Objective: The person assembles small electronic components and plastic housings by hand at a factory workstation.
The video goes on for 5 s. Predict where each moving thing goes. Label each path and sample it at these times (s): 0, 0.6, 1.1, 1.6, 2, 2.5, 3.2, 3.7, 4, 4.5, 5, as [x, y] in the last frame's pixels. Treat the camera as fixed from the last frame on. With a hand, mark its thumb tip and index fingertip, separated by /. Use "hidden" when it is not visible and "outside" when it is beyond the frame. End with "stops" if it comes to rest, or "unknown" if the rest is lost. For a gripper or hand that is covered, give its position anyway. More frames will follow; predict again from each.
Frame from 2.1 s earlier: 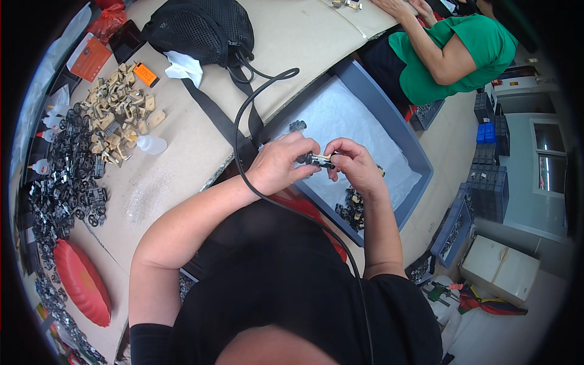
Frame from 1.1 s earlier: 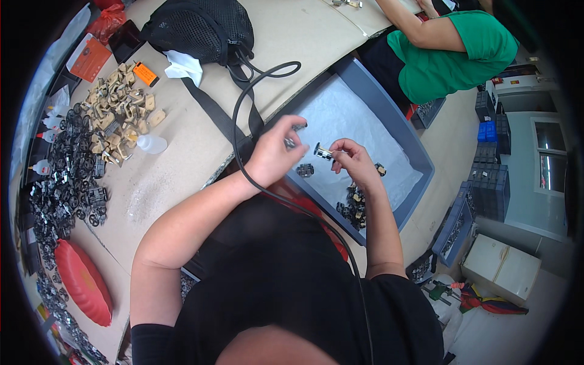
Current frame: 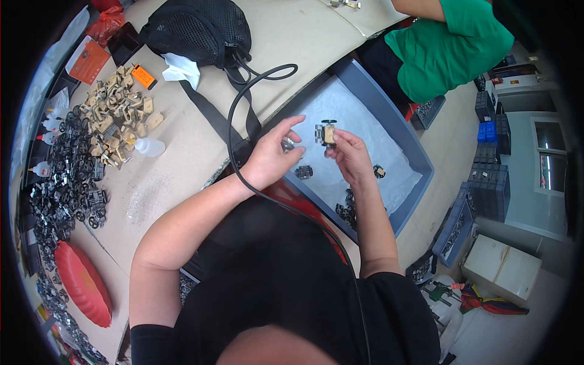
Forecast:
black toy car with tan seat: [326, 134] [323, 165] [318, 159] [317, 163] [325, 164] [319, 159] [317, 162] [330, 138] stops
black toy car with tan seat: [304, 172] [304, 172] [304, 172] [304, 172] [304, 172] [304, 172] [304, 172] [304, 172] [305, 170] [322, 152] [322, 151]
black toy car with tan seat: [287, 144] [302, 159] [299, 156] hidden hidden hidden hidden [292, 152] [293, 153] [295, 156] [297, 156]
left hand: [306, 154]/[304, 122] [315, 175]/[323, 152] [310, 167]/[312, 151] [307, 167]/[319, 150] [315, 173]/[327, 154] [307, 167]/[316, 150] [309, 171]/[316, 154] [305, 157]/[309, 140] [305, 158]/[309, 140] [313, 166]/[316, 138] [319, 169]/[326, 143]
right hand: [334, 136]/[326, 131] [327, 157]/[314, 160] [333, 163]/[328, 151] [326, 153]/[321, 145] [327, 155]/[315, 149] [332, 155]/[322, 150] [330, 153]/[321, 156] [348, 160]/[346, 161] [306, 178]/[307, 166] [329, 163]/[329, 153] [331, 161]/[338, 142]

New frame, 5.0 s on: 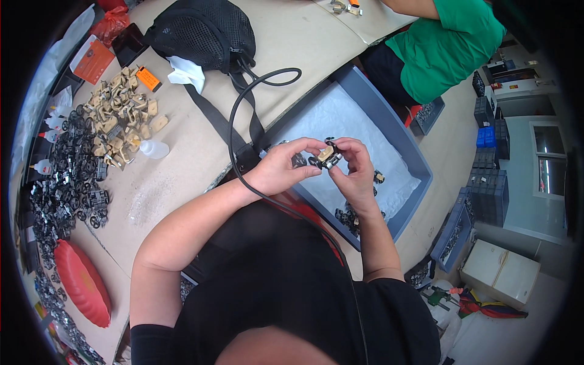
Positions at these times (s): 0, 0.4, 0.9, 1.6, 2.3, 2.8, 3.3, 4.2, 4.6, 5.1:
black toy car with tan seat: [327, 156] [323, 150] [324, 157] [325, 159] [343, 166] [357, 174] stops
black toy car with tan seat: hidden hidden hidden hidden [299, 160] [301, 160] [325, 150] [323, 153] [341, 149] [357, 155]
black toy car with tan seat: [298, 161] [297, 157] [298, 161] [300, 163] [287, 145] [286, 146] [292, 151] [295, 156] [283, 144] [284, 142]
left hand: [319, 174]/[327, 148] [317, 168]/[323, 149] [319, 177]/[327, 151] [316, 173]/[322, 158] [305, 150]/[303, 129] [306, 150]/[305, 134] [307, 158]/[311, 135] [314, 165]/[319, 150] [304, 149]/[306, 129] [306, 147]/[307, 131]
right hand: [331, 166]/[339, 147] [330, 164]/[336, 145] [331, 169]/[320, 153] [327, 174]/[331, 155] [337, 172]/[339, 163] [292, 166]/[301, 157] [325, 163]/[325, 146] [324, 168]/[326, 146] [336, 159]/[339, 147] [285, 156]/[290, 145]

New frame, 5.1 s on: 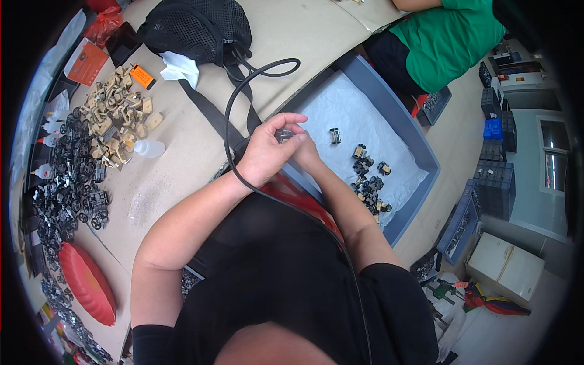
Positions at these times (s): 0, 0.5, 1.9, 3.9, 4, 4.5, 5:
black toy car with tan seat: [284, 135] [282, 136] [292, 143] [280, 138] [282, 138] [293, 148] [285, 162]
left hand: [307, 139]/[308, 122] [305, 140]/[307, 124] [316, 154]/[320, 125] [304, 133]/[308, 122] [308, 139]/[309, 124] [315, 158]/[324, 131] [312, 146]/[315, 137]
right hand: [287, 148]/[292, 136] [290, 149]/[297, 132] [331, 156]/[333, 137] [318, 139]/[316, 127] [331, 143]/[328, 127] [333, 146]/[325, 129] [338, 144]/[329, 139]

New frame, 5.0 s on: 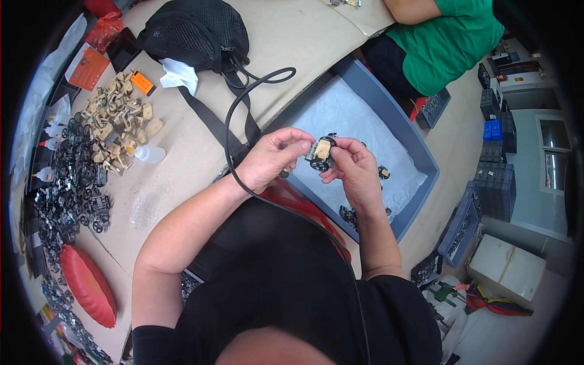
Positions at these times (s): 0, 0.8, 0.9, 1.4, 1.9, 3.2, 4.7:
black toy car with tan seat: [321, 152] [329, 152] [329, 152] [330, 160] [328, 170] [348, 168] hidden
black toy car with tan seat: [284, 167] [294, 156] [296, 156] [298, 164] [302, 165] hidden [169, 237]
left hand: [309, 151]/[313, 142] [318, 168]/[328, 147] [318, 168]/[329, 147] [319, 178]/[334, 155] [320, 182]/[324, 163] [315, 167]/[315, 158] [148, 239]/[158, 220]
right hand: [335, 149]/[326, 144] [350, 154]/[344, 146] [349, 155]/[346, 148] [340, 173]/[344, 148] [332, 185]/[340, 163] [342, 173]/[346, 162] [175, 234]/[169, 220]

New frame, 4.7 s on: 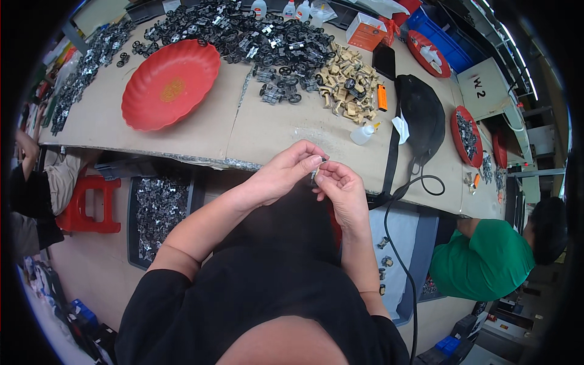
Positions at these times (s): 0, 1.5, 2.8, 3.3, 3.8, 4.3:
black toy car with tan seat: [315, 173] [308, 161] [302, 159] stops
left hand: [320, 158]/[327, 159] [307, 178]/[320, 149] [296, 176]/[305, 153] stops
right hand: [319, 177]/[318, 166] [315, 167]/[307, 157] [311, 165]/[302, 156] [308, 161]/[301, 161] stops

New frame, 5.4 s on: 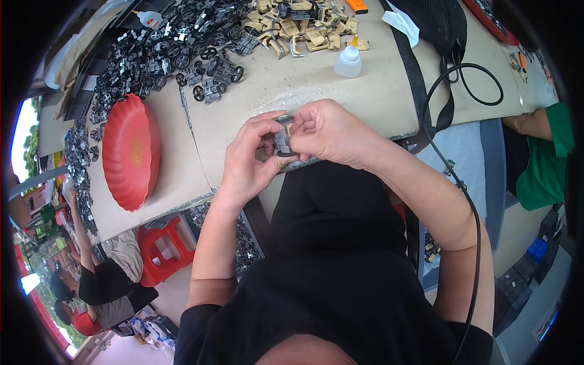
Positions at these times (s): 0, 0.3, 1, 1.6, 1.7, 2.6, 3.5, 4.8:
black toy car with tan seat: [285, 138] [285, 141] [283, 135] [287, 126] [302, 119] [253, 40] outside hidden
left hand: [298, 154]/[281, 128] [296, 157]/[282, 133] [295, 155]/[278, 123] [297, 149]/[273, 121] [297, 147]/[282, 114] [275, 43]/[271, 30] outside [229, 127]/[227, 111]
right hand: [290, 148]/[291, 142] [293, 150]/[294, 145] [293, 141]/[288, 139] [311, 141]/[308, 125] [318, 134]/[316, 124] [328, 120]/[327, 118] [334, 130]/[327, 124] unknown

